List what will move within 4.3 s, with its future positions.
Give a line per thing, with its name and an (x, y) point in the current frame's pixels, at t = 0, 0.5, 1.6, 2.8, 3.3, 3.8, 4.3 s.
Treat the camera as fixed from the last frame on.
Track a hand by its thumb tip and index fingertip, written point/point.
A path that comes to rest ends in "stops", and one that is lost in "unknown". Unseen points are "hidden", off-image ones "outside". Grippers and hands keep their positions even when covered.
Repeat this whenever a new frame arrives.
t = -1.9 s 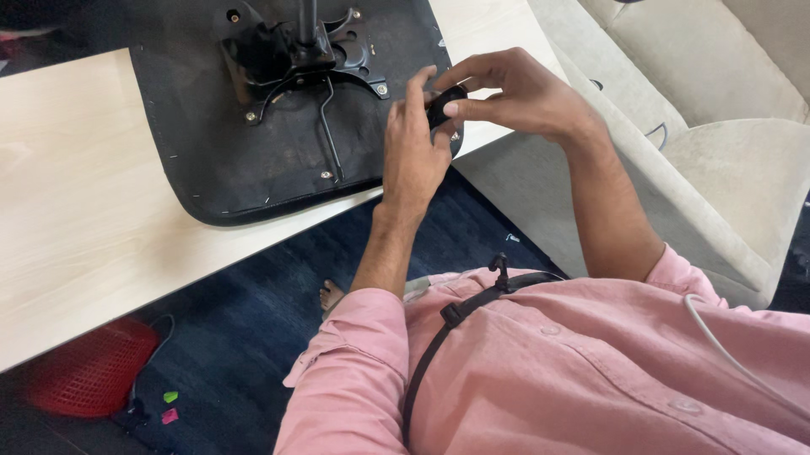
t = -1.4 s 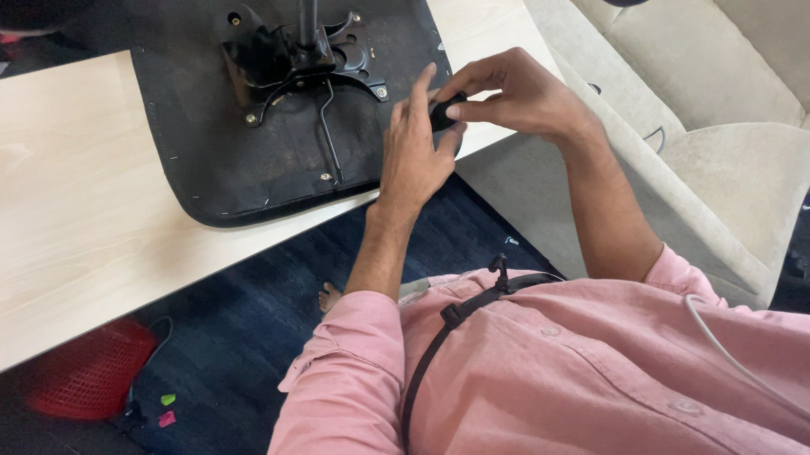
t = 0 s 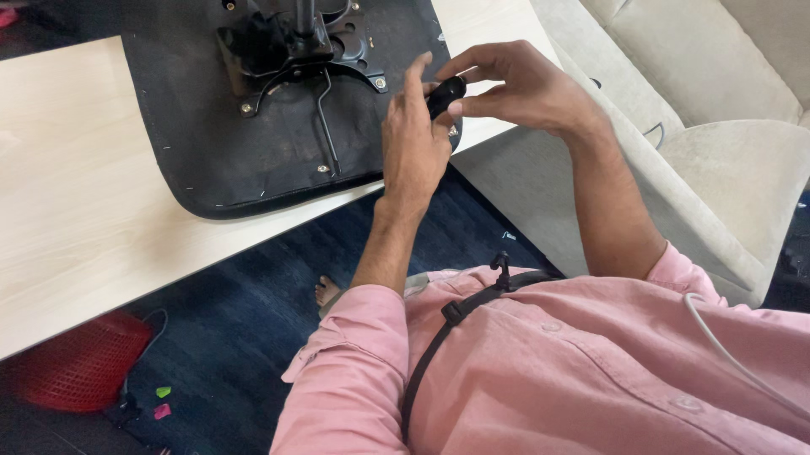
black plastic knob: (444, 97) (448, 102) (448, 107) (443, 107) (444, 110) (440, 115) (443, 106)
left hand: (457, 118)/(425, 55) (460, 121)/(426, 58) (460, 124)/(441, 100) (460, 121)/(439, 94) (462, 126)/(439, 87) (461, 134)/(432, 105) (457, 122)/(434, 95)
right hand: (453, 112)/(443, 79) (447, 104)/(435, 88) (453, 108)/(440, 85) (447, 110)/(437, 85) (453, 111)/(446, 89) (455, 103)/(462, 91) (448, 111)/(440, 88)

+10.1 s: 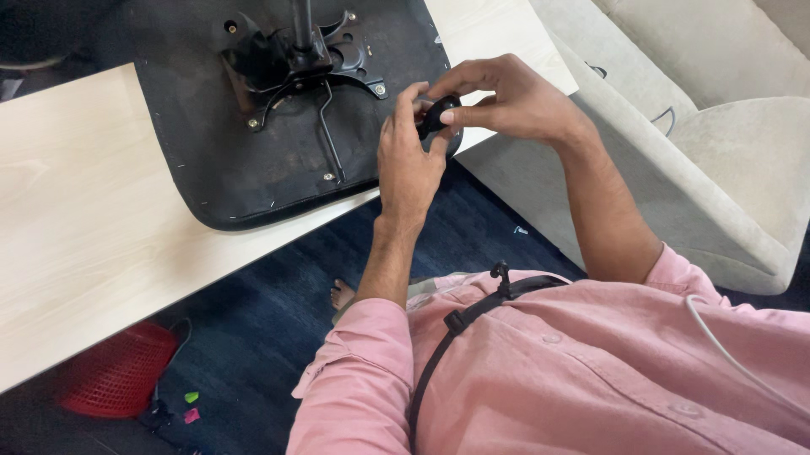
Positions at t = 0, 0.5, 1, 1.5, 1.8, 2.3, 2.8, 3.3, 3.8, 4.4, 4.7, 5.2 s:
left hand: (455, 129)/(425, 84) (450, 128)/(426, 78) (461, 123)/(427, 64) (458, 123)/(427, 69) (461, 122)/(428, 68) (454, 121)/(420, 69) (450, 120)/(419, 63) (459, 121)/(420, 63) (453, 124)/(422, 99) (457, 122)/(435, 100) (454, 126)/(428, 99) (463, 125)/(440, 95)
right hand: (444, 121)/(434, 95) (439, 119)/(427, 95) (445, 109)/(447, 87) (442, 102)/(449, 90) (445, 106)/(448, 86) (439, 107)/(444, 86) (439, 112)/(431, 81) (437, 112)/(431, 90) (444, 111)/(445, 90) (443, 116)/(429, 97) (443, 114)/(440, 90) (450, 106)/(438, 93)

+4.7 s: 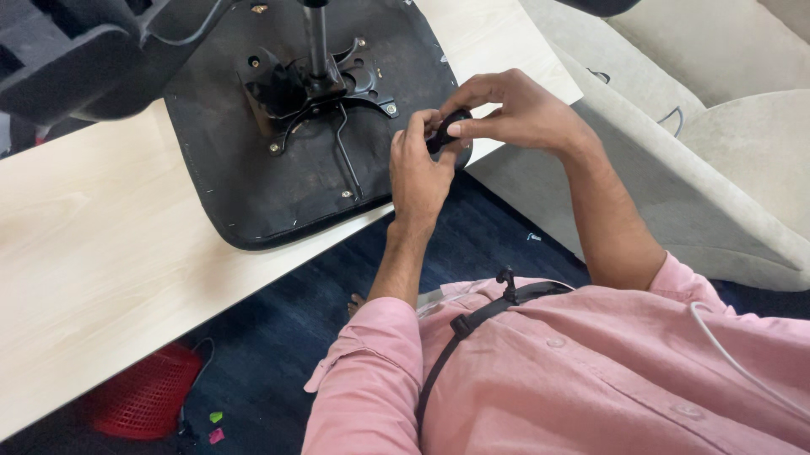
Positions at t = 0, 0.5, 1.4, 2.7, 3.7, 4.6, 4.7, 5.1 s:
left hand: (464, 142)/(438, 118) (473, 141)/(449, 114) (471, 140)/(427, 103) (464, 137)/(445, 113) (471, 137)/(451, 109) (470, 141)/(438, 120) (471, 140)/(449, 119) (476, 142)/(460, 121)
right hand: (453, 133)/(449, 110) (459, 126)/(447, 114) (454, 128)/(460, 105) (450, 130)/(440, 107) (464, 128)/(449, 113) (470, 131)/(471, 106) (471, 133)/(452, 99) (469, 126)/(460, 108)

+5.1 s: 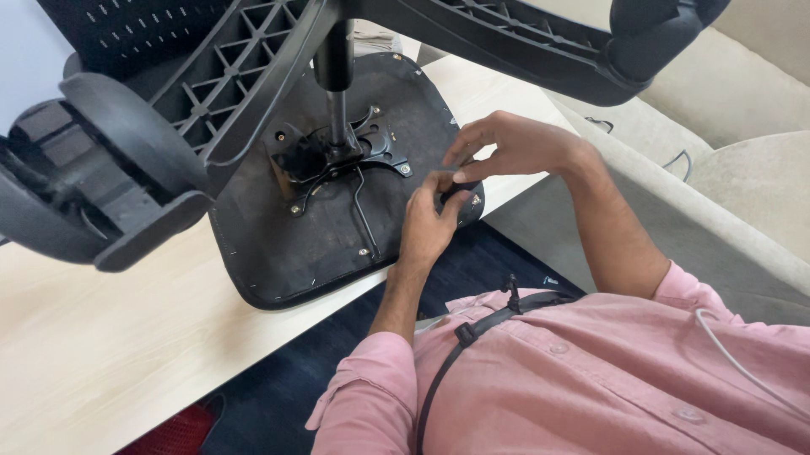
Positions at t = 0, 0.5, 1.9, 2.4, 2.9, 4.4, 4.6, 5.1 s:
left hand: (469, 192)/(454, 174) (468, 191)/(454, 163) (473, 199)/(445, 176) (471, 191)/(453, 170) (475, 189)/(456, 160) (476, 189)/(448, 158) (486, 194)/(437, 145) (476, 191)/(437, 151)
right hand: (459, 180)/(451, 164) (462, 200)/(442, 182) (459, 168)/(463, 166) (464, 185)/(450, 163) (466, 186)/(453, 166) (462, 181)/(449, 166) (463, 175)/(464, 168) (466, 168)/(464, 155)

